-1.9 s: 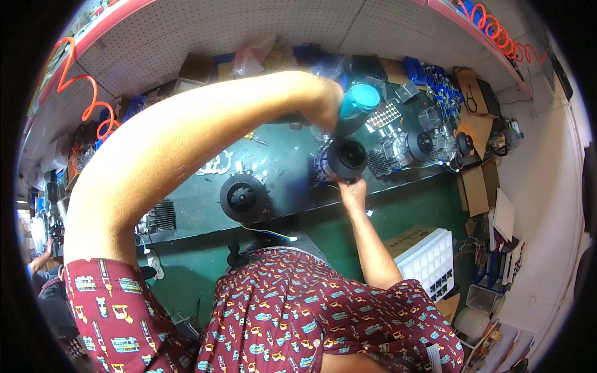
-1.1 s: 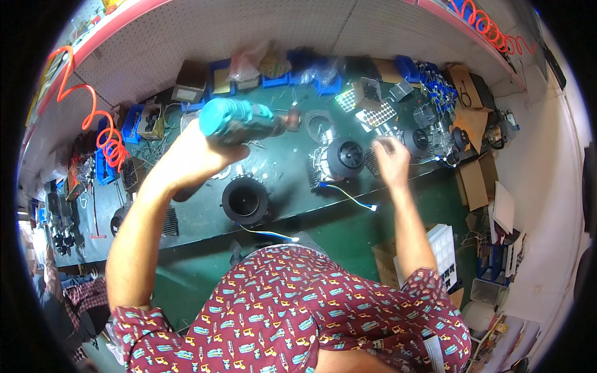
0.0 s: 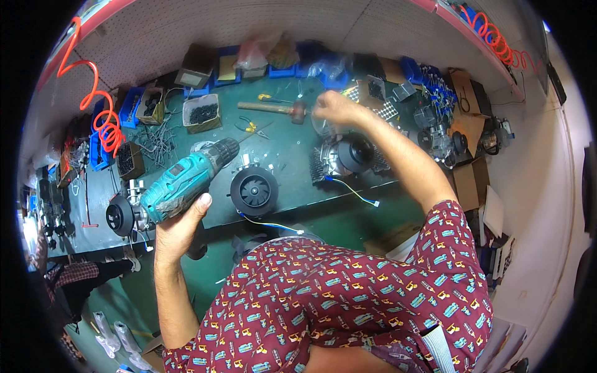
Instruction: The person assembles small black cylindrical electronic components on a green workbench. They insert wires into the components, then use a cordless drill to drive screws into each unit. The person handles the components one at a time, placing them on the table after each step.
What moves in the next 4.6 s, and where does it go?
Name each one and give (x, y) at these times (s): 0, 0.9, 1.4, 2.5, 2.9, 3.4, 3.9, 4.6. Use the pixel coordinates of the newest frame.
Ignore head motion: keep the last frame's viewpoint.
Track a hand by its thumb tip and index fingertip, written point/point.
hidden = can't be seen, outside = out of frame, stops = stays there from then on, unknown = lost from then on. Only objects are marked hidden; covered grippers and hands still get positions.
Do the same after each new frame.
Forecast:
teal cordless drill: (185, 184) (198, 195) (207, 200) (274, 131) (337, 100) (351, 106) (349, 114) (191, 161)
motor assembly with black fan: (345, 157) (345, 157) (345, 157) (345, 157) (343, 157) (339, 157) (338, 158) (297, 138)
small black screw: (317, 103) (300, 132) (292, 145) hidden hidden hidden hidden hidden
left hand: (208, 201)/(198, 182) (222, 214)/(215, 196) (224, 217)/(221, 200) (275, 158)/(281, 136) (312, 130)/(312, 111) (317, 128)/(318, 116) (318, 136)/(313, 122) (212, 182)/(206, 159)
right hand: (315, 116)/(322, 114) (314, 126)/(314, 123) (311, 131)/(305, 135) (311, 171)/(312, 165) (335, 177)/(365, 163) (324, 174)/(333, 163) (324, 175)/(334, 160) (352, 191)/(361, 180)

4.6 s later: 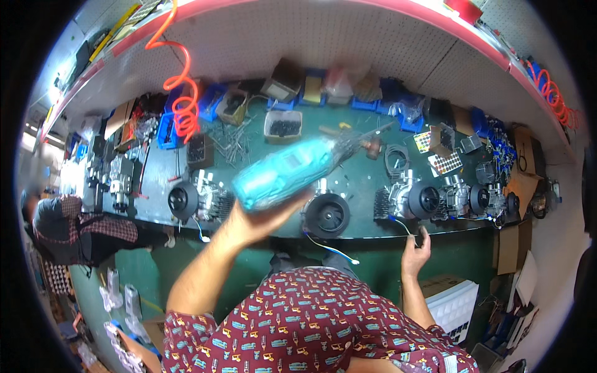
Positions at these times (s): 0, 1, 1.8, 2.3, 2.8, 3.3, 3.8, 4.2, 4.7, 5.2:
teal cordless drill: (291, 172) (165, 255) (157, 252) (153, 216) (172, 199) (187, 198) (167, 190) (188, 135) (200, 140) (204, 145)
motor assembly with black fan: (196, 200) (196, 200) (196, 200) (196, 200) (196, 200) (196, 200) (196, 200) (240, 185) stops
small black screw: hidden hidden hidden (284, 114) (297, 138) (295, 143) (281, 156) hidden hidden hidden
left hand: (308, 196)/(307, 174) (182, 262)/(181, 255) (169, 255)/(170, 248) (164, 226)/(167, 217) (185, 216)/(187, 204) (202, 216)/(199, 203) (178, 212)/(176, 194) (190, 168)/(194, 145) (196, 171)/(207, 147) (196, 168)/(215, 150)
right hand: (413, 234)/(424, 225) (228, 149)/(225, 146) (249, 135)/(247, 132) (287, 109)/(286, 112) (301, 137)/(300, 132) (305, 143)/(300, 140) (287, 155)/(282, 152) (270, 174)/(258, 165) (257, 187)/(259, 167) (252, 186)/(256, 169)

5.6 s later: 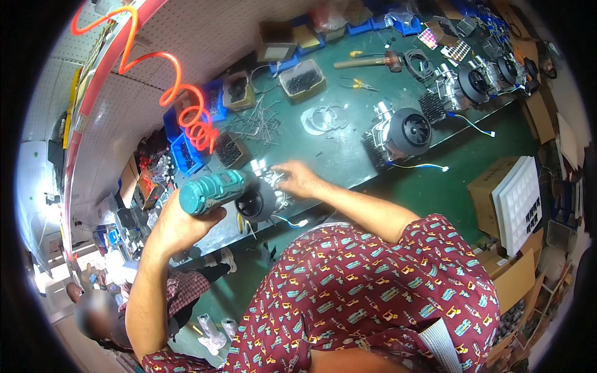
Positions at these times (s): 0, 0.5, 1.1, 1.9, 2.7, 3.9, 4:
teal cordless drill: (214, 192) (181, 228) (184, 262) (230, 259) (229, 255) (218, 186) (219, 185)
motor assembly with black fan: (261, 196) (270, 191) (270, 191) (270, 191) (270, 191) (270, 180) (271, 180)
small black screw: (319, 153) hidden hidden (285, 191) (281, 185) hidden hidden
left hand: (220, 217)/(221, 192) (202, 242)/(192, 231) (206, 270)/(198, 258) (246, 267)/(238, 257) (245, 265)/(238, 256) (224, 215)/(231, 187) (224, 213)/(231, 186)
right hand: (279, 187)/(272, 169) (322, 164)/(317, 160) (343, 147)/(340, 142) (294, 187)/(291, 185) (285, 179)/(284, 182) (312, 163)/(314, 157) (312, 163)/(314, 157)

